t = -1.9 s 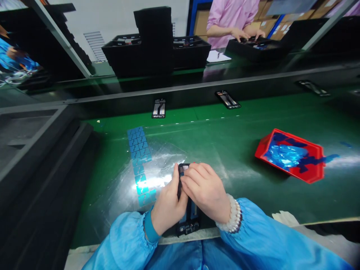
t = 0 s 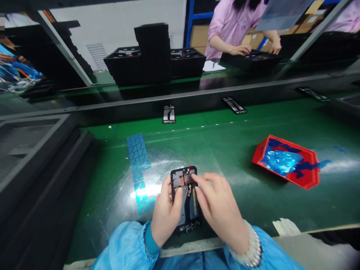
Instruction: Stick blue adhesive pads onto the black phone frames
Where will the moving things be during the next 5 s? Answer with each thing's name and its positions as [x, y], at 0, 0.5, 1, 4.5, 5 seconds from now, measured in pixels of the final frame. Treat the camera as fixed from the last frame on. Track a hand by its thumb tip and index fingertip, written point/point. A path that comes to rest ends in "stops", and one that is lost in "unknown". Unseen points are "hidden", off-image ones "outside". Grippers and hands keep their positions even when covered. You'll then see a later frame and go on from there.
black phone frame: [186, 200] [192, 92] [239, 106] stops
left hand: [179, 186]/[175, 172] [165, 182]/[161, 166] [164, 179]/[165, 166] unknown
right hand: [197, 192]/[191, 178] [198, 108]/[199, 107] [167, 114]/[176, 110] unknown

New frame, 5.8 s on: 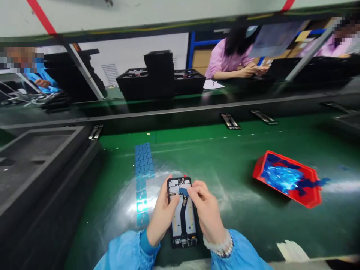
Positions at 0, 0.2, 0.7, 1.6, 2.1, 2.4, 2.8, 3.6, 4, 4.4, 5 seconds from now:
blue adhesive pad: [183, 192] [181, 192] [177, 193] stops
right hand: [189, 188]/[189, 197] [185, 189]/[184, 196] [182, 190]/[181, 198] [182, 191]/[181, 198] [181, 191]/[180, 197] [181, 192]/[178, 196] [181, 192]/[178, 196] [185, 192]/[183, 197] stops

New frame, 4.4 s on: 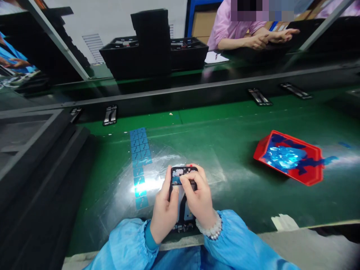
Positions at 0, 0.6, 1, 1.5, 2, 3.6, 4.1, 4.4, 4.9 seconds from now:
black phone frame: [184, 200] [183, 199] [185, 200] [183, 199] [185, 199] [183, 204] [183, 202] [181, 199] [176, 203]
blue adhesive pad: [176, 180] [176, 179] [177, 180] [180, 181] [178, 181] hidden [230, 169] hidden hidden
left hand: [175, 186]/[168, 167] [176, 182]/[169, 166] [179, 181]/[179, 174] [177, 179]/[176, 176] [173, 184]/[171, 167] [177, 189]/[174, 168] [172, 183]/[172, 166] [177, 177]/[178, 171] [169, 174]/[169, 174]
right hand: [184, 177]/[182, 181] [184, 179]/[182, 183] [185, 181]/[184, 182] [190, 179]/[188, 163] [186, 179]/[183, 163] [181, 185]/[177, 185] [241, 170]/[236, 171] unknown

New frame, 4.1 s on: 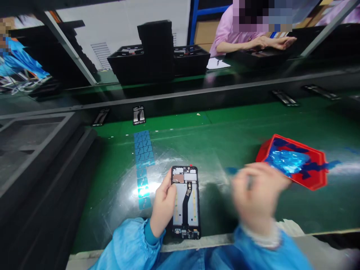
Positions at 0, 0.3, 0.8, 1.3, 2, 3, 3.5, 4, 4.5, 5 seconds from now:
black phone frame: [186, 202] [184, 199] [178, 203] [180, 197] [206, 112] [217, 109] stops
black phone frame: [139, 115] [139, 115] [139, 115] [139, 115] [139, 115] [187, 169] [193, 168] stops
blue adhesive pad: hidden hidden hidden hidden hidden hidden hidden [140, 185] [171, 190] [184, 190]
left hand: [174, 184]/[175, 167] [180, 178]/[181, 173] [172, 175]/[172, 175] [169, 174]/[167, 166] [142, 172]/[144, 165] [148, 205]/[144, 180] [146, 194]/[144, 184] [147, 199]/[143, 181] [167, 190]/[169, 193] [180, 187]/[178, 185]

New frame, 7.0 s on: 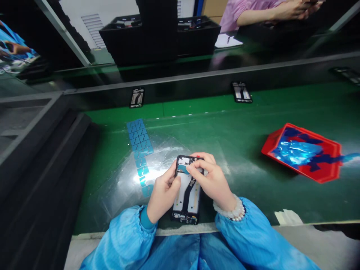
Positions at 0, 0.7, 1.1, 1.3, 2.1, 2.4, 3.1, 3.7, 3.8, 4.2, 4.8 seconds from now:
blue adhesive pad: [183, 169] [183, 169] [184, 170] [184, 170] [181, 174] [180, 176] [185, 174] [186, 168] [186, 168] hidden hidden
left hand: [180, 178]/[180, 159] [181, 179]/[180, 160] [181, 179]/[179, 160] [180, 179]/[180, 160] [182, 175]/[180, 168] [180, 177]/[178, 169] [178, 174]/[176, 156] [187, 179]/[181, 158] [186, 179]/[180, 158] [186, 181]/[181, 159] [180, 174]/[173, 157]
right hand: [188, 165]/[191, 173] [189, 166]/[192, 173] [191, 166]/[192, 174] [191, 166]/[192, 173] [189, 173]/[190, 178] [189, 173]/[199, 170] [189, 172]/[191, 161] [194, 173]/[189, 165] [191, 174]/[185, 171] [187, 172]/[183, 174] [327, 147]/[320, 148]

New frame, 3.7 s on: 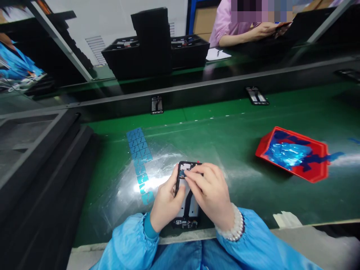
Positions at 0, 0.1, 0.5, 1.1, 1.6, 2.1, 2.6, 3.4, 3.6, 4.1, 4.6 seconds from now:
black phone frame: [187, 195] [187, 195] [187, 196] [182, 189] [183, 190] [184, 192] [187, 197] [201, 102] stops
black phone frame: [157, 104] [157, 104] [157, 104] [157, 104] [157, 104] [157, 104] [157, 104] [157, 104] [157, 104] [170, 132] [191, 176]
left hand: [185, 184]/[179, 164] [184, 184]/[177, 164] [183, 186]/[178, 165] [177, 179]/[171, 163] [178, 182]/[173, 166] [177, 181]/[173, 164] [182, 186]/[179, 167] [175, 185]/[176, 169] unknown
right hand: [190, 177]/[185, 170] [187, 179]/[182, 176] [184, 177]/[180, 179] [312, 148]/[307, 149] [189, 181]/[180, 169] [190, 180]/[179, 174] [195, 178]/[182, 175] [201, 94]/[205, 92] [187, 98]/[192, 95] [179, 146]/[183, 126] [173, 197]/[169, 190]

